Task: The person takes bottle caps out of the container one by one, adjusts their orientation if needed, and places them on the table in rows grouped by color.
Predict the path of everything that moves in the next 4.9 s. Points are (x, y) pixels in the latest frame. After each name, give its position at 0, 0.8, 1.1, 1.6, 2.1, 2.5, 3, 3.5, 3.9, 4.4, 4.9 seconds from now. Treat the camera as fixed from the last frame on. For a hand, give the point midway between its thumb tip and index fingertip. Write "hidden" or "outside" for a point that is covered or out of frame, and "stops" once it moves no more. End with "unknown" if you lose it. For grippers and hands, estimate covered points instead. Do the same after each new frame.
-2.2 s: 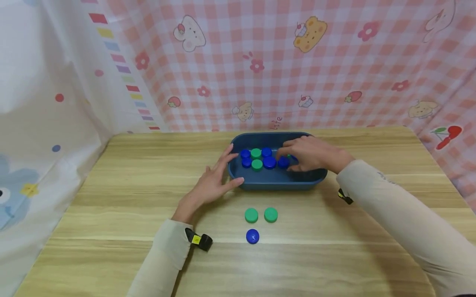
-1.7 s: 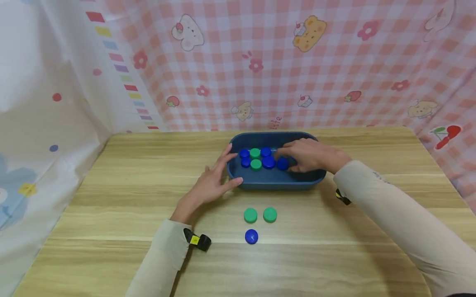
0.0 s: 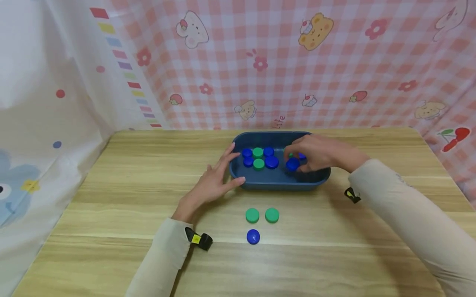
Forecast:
blue bottle cap: (292, 164) (292, 167) (293, 170) (289, 186) (281, 208) (275, 224) (274, 235) stops
right hand: (287, 166) (287, 171) (289, 176) (285, 191) (278, 209) (272, 222) (272, 232) stops

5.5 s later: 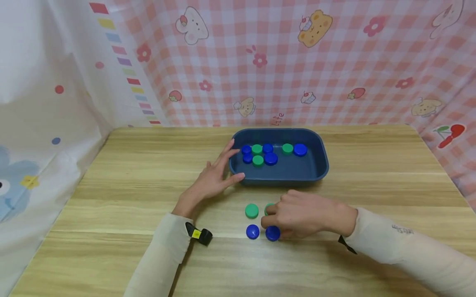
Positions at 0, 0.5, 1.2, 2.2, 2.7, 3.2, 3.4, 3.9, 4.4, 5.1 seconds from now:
large blue bottle cap: (300, 149) (300, 149) (300, 149) (300, 149) (300, 149) (299, 150) (299, 150) (298, 155) (296, 162) (294, 165)
right hand: (272, 229) (266, 231) (266, 229) (282, 166) (284, 159) (296, 152) (296, 151) (295, 155) (290, 164) (288, 167)

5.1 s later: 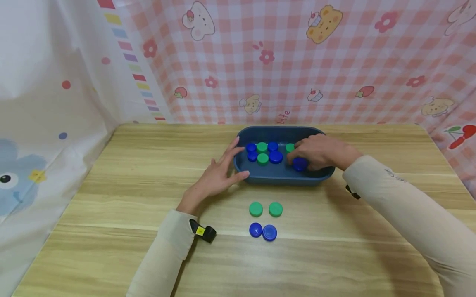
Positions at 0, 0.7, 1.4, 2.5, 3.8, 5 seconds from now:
large blue bottle cap: (300, 164) (300, 162) (301, 171) (297, 223) (287, 234) (285, 234)
right hand: (293, 166) (294, 166) (296, 175) (290, 222) (284, 232) (283, 231)

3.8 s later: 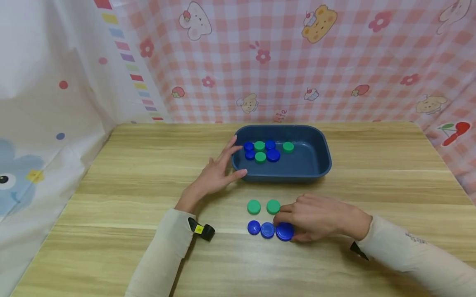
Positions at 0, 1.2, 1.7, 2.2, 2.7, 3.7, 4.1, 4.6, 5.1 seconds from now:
green bottle cap: (288, 147) (288, 147) (288, 147) (288, 147) (288, 147) (288, 147) (288, 147) (292, 151) (295, 154)
right hand: (281, 230) (281, 228) (282, 228) (286, 207) (288, 177) (289, 150) (285, 151) (287, 154) (290, 156)

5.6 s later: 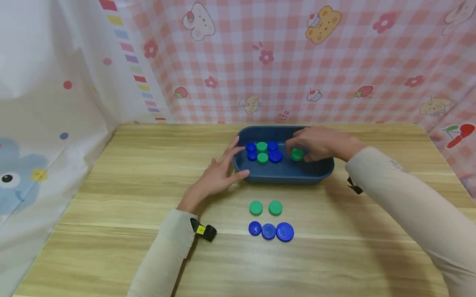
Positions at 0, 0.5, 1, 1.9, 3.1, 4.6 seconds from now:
green bottle cap: (297, 154) (303, 159) (308, 175) (300, 204) (296, 208) (295, 207)
right hand: (293, 158) (297, 165) (302, 181) (295, 205) (291, 207) (289, 196)

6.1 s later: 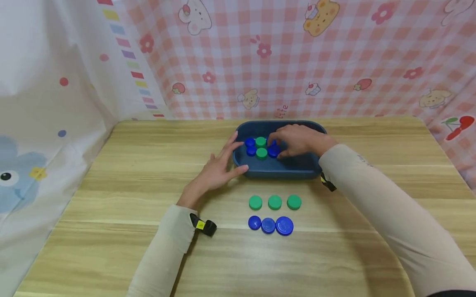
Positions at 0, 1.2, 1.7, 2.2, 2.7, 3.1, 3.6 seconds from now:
large blue bottle cap: (274, 151) (283, 159) (283, 160) (286, 154) (299, 155) (307, 170) (314, 194)
right hand: (270, 152) (277, 163) (278, 164) (281, 159) (294, 161) (302, 176) (309, 198)

